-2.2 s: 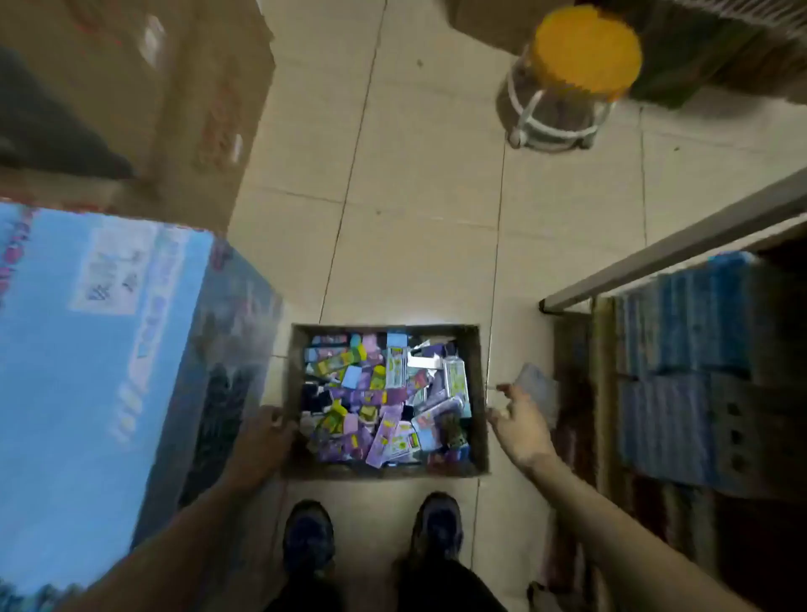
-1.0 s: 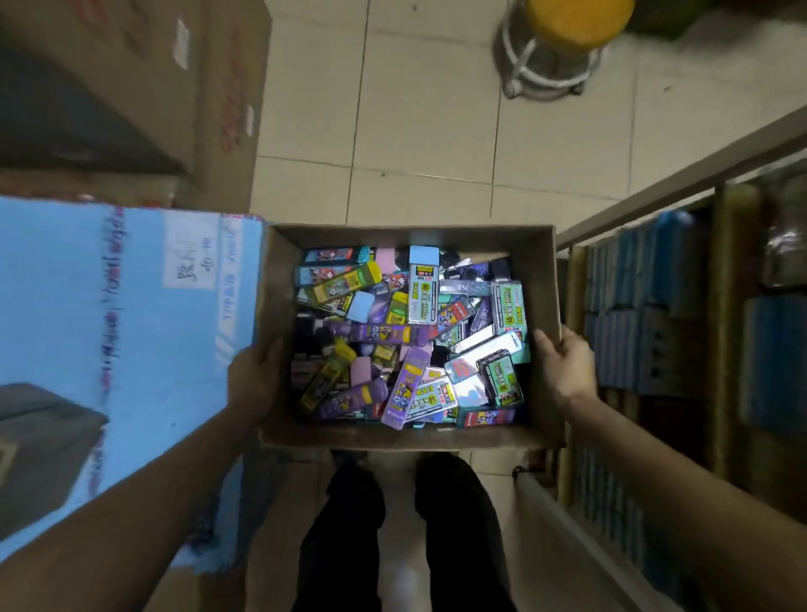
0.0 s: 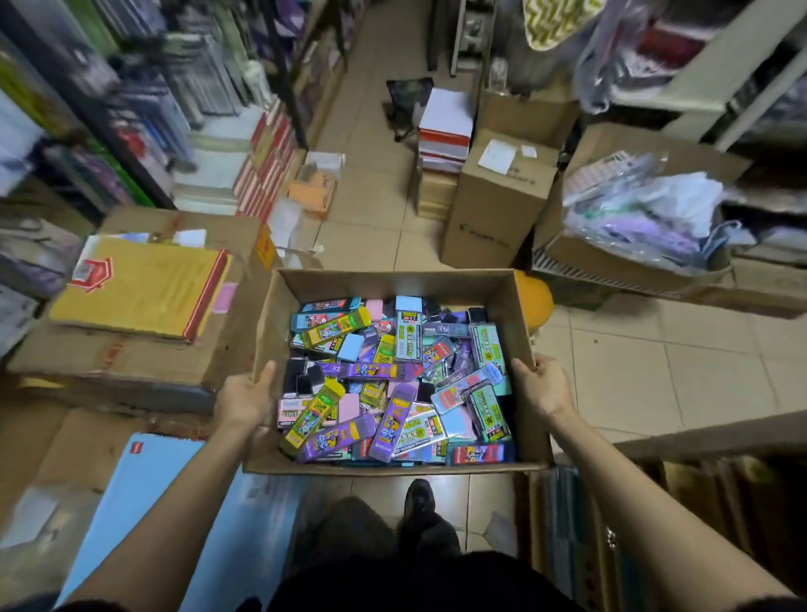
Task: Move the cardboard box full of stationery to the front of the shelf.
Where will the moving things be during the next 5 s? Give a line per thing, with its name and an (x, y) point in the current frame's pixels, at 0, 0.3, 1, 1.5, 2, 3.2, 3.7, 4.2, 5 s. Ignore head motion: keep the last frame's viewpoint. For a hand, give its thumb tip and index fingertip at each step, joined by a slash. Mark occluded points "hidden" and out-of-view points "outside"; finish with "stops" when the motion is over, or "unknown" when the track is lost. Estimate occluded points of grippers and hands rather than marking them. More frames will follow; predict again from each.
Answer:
cardboard box of stationery: (397, 374) (404, 259) (400, 96) (376, 25) outside outside outside outside (360, 49)
left hand: (271, 360)/(269, 397) (290, 250)/(292, 277) (315, 84)/(315, 100) (303, 16)/(304, 39) outside outside outside outside (380, 61)/(391, 64)
right hand: (512, 360)/(507, 367) (506, 244)/(503, 255) (475, 84)/(475, 95) (436, 10)/(438, 20) outside outside outside outside (336, 24)/(338, 28)

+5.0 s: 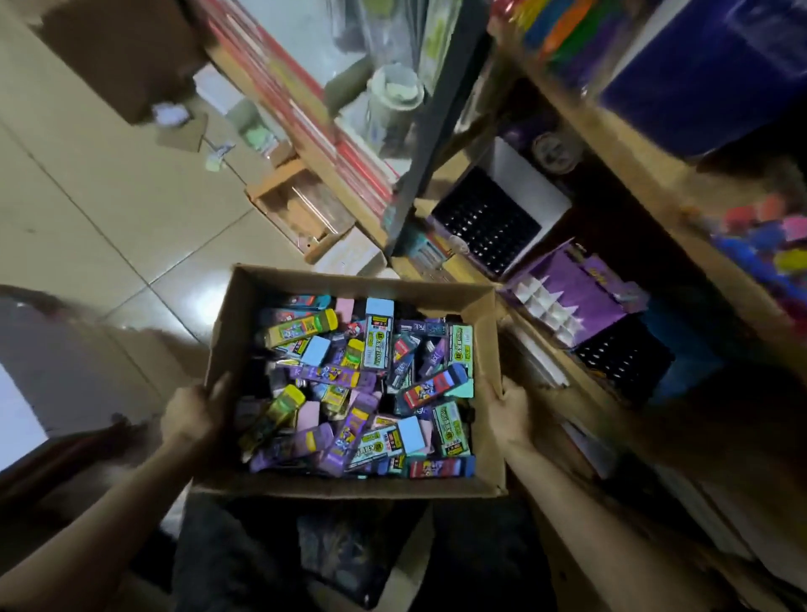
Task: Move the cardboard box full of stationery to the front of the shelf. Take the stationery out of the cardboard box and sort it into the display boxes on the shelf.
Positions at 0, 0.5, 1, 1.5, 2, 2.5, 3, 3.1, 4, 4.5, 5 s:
cardboard box of stationery: (357, 384) (355, 340) (378, 336) (380, 358) (372, 352) stops
mint-green capped lead case: (451, 430) (451, 430) (451, 430) (451, 430) (451, 430) (451, 430) (384, 408) (383, 408) (374, 423) (411, 443) (508, 437)
slim dark blue lead case: hidden hidden hidden hidden hidden hidden hidden hidden (382, 331) (403, 339) (463, 332)
pink capped lead case: hidden hidden hidden hidden hidden hidden hidden hidden (374, 331) (410, 337) (473, 324)
yellow lead case: (272, 420) (272, 420) (272, 420) (272, 420) (272, 420) (272, 420) (349, 399) (347, 397) (365, 413) (393, 407) (453, 378)
left hand: (227, 373)/(216, 408) (271, 336)/(271, 352) (304, 341)/(298, 352) (311, 366)/(304, 376) (311, 350)/(306, 358) (347, 354)/(342, 341) (340, 384)/(337, 365) (337, 383)/(332, 361) (375, 337)/(380, 330) (411, 337)/(419, 335) (473, 327)/(482, 319)
right hand: (480, 380)/(473, 384) (428, 346)/(425, 348) (445, 373)/(444, 373) (442, 388)/(441, 387) (435, 372)/(433, 376) (417, 372)/(422, 363) (409, 389)/(414, 376) (406, 390)/(412, 375) (388, 354)/(389, 347) (424, 360)/(422, 358) (524, 366)/(525, 356)

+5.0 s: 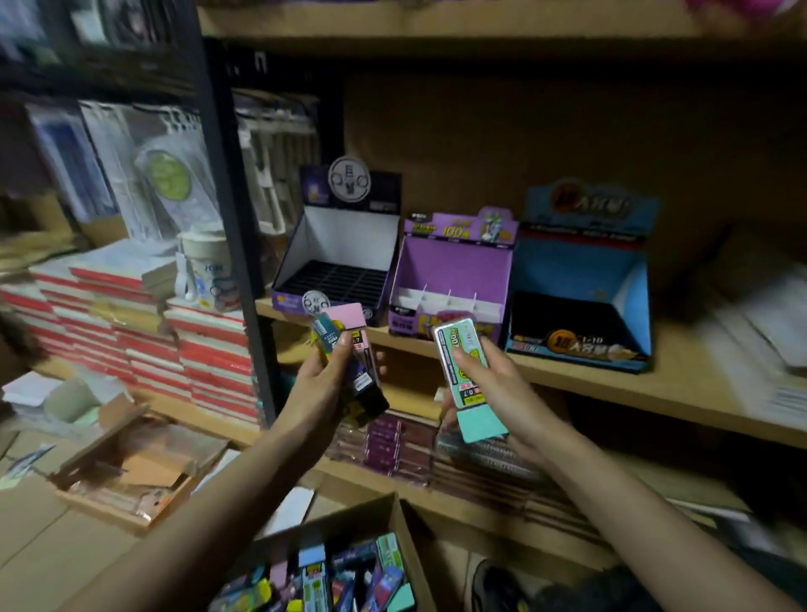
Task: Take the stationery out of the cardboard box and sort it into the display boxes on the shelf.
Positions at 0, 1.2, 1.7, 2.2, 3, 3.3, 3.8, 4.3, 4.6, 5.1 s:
mint-green capped lead case: (469, 380) (535, 263) stops
slim dark blue lead case: (349, 366) (365, 353) (376, 356) (374, 358) (368, 337) (421, 257) (311, 226) (312, 236) stops
pink capped lead case: (354, 343) (376, 337) (387, 342) (385, 342) (349, 338) (324, 317) (227, 295) (201, 321) (207, 316) (300, 327)
yellow lead case: (333, 366) (355, 359) (365, 362) (366, 366) (337, 359) (312, 341) (215, 325) (181, 354) (188, 348) (275, 350)
left hand: (351, 337)/(366, 339) (365, 330)/(379, 327) (379, 336)/(392, 326) (375, 335)/(390, 327) (344, 327)/(358, 325) (315, 309)/(324, 308) (213, 290)/(232, 291) (178, 322)/(197, 314) (183, 314)/(199, 306) (279, 316)/(294, 304)
right hand: (450, 353)/(444, 346) (532, 270)/(536, 257) (537, 270)/(540, 270) (550, 283)/(557, 271) (372, 355)/(372, 341) (431, 255)/(432, 247) (305, 212)/(304, 204) (306, 228)/(314, 235) (309, 236)/(324, 243) (283, 307)/(277, 312)

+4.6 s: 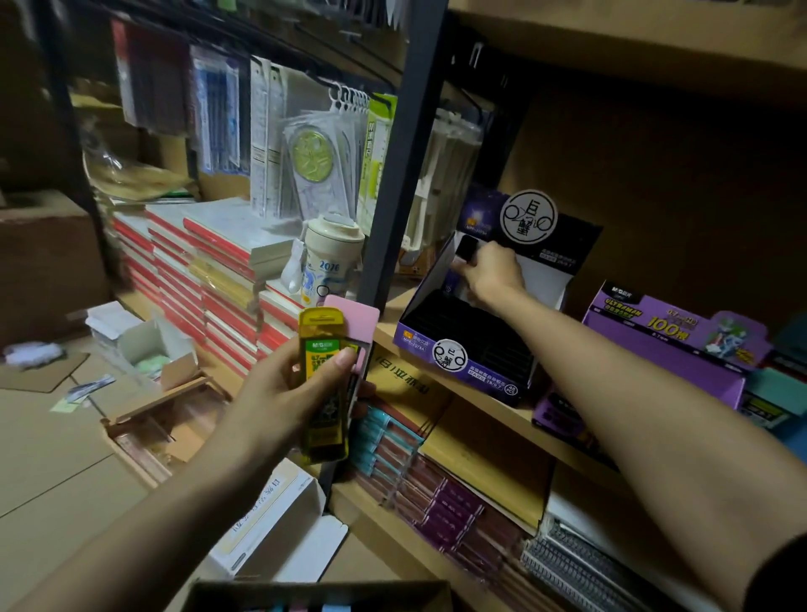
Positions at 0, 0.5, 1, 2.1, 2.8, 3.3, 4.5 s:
pink capped lead case: (352, 347) (458, 398) outside (804, 427) stops
yellow lead case: (324, 384) (427, 421) (527, 420) (651, 327) (588, 337) (587, 348) (587, 348)
left hand: (342, 351)/(352, 337) (461, 393)/(470, 373) (558, 404)/(566, 403) (672, 326)/(675, 308) (593, 340)/(619, 306) (377, 609)/(381, 591) outside
right hand: (454, 262)/(467, 273) (461, 376)/(442, 374) outside (761, 413)/(746, 403) (701, 442)/(725, 394) outside outside

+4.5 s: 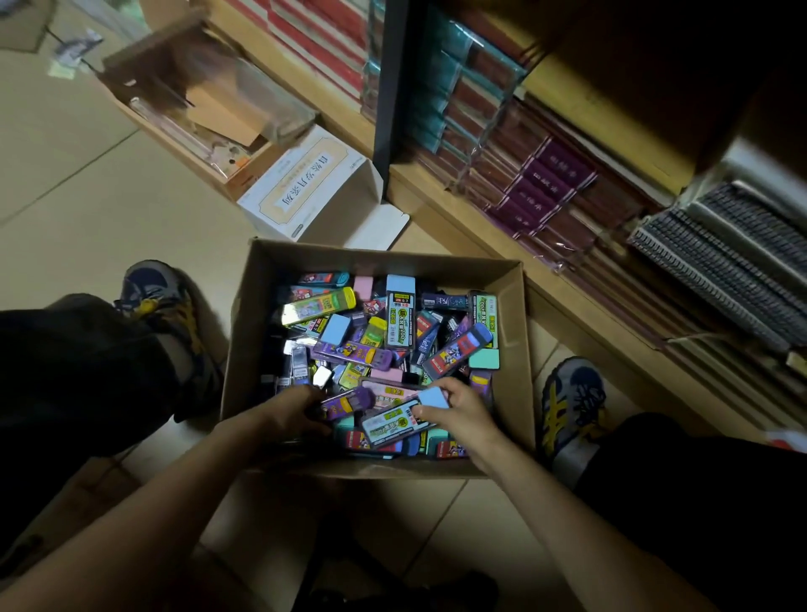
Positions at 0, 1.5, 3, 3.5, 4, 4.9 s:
light-blue capped lead case: (405, 416) outside hidden hidden hidden hidden
pink capped lead case: hidden (689, 179) outside outside outside hidden
pair of purple lead cases: (340, 405) (594, 106) outside outside outside outside
left hand: (325, 431)/(327, 411) (769, 133)/(701, 183) outside outside outside unknown
right hand: (411, 412)/(421, 397) (728, 121)/(710, 99) unknown

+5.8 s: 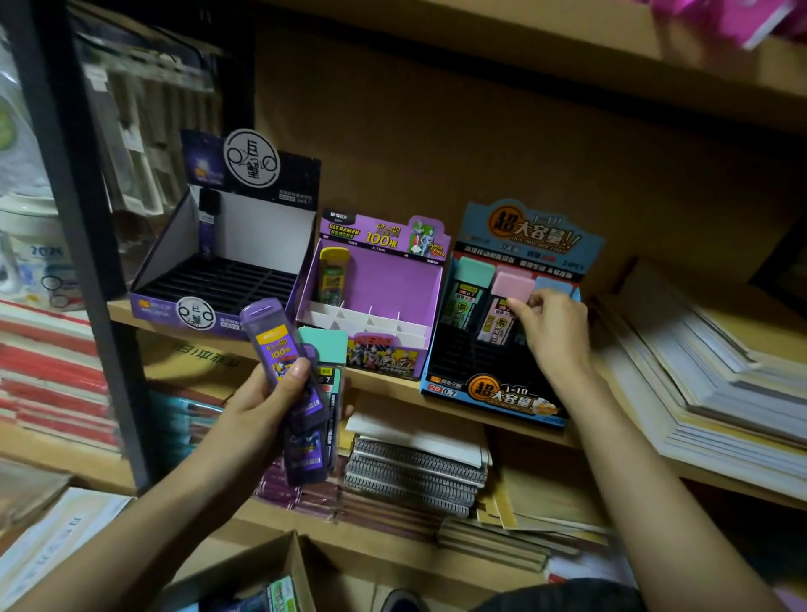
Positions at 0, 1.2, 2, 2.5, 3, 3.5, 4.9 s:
mint-green capped lead case: (322, 385) (496, 270) (467, 295) (462, 289) stops
pair of purple lead cases: (286, 376) (314, 323) (322, 332) (313, 325) (266, 339) (397, 247) (363, 282)
left hand: (304, 363)/(325, 348) (335, 319)/(345, 312) (344, 333)/(352, 324) (333, 329)/(339, 319) (294, 352)/(270, 280) (296, 346)/(304, 307) (300, 342)/(320, 304)
right hand: (510, 299)/(525, 316) (502, 263)/(510, 247) (480, 289)/(487, 258) (386, 287)/(379, 278) (267, 315)/(262, 310) (393, 232)/(400, 212) (355, 282)/(366, 248)

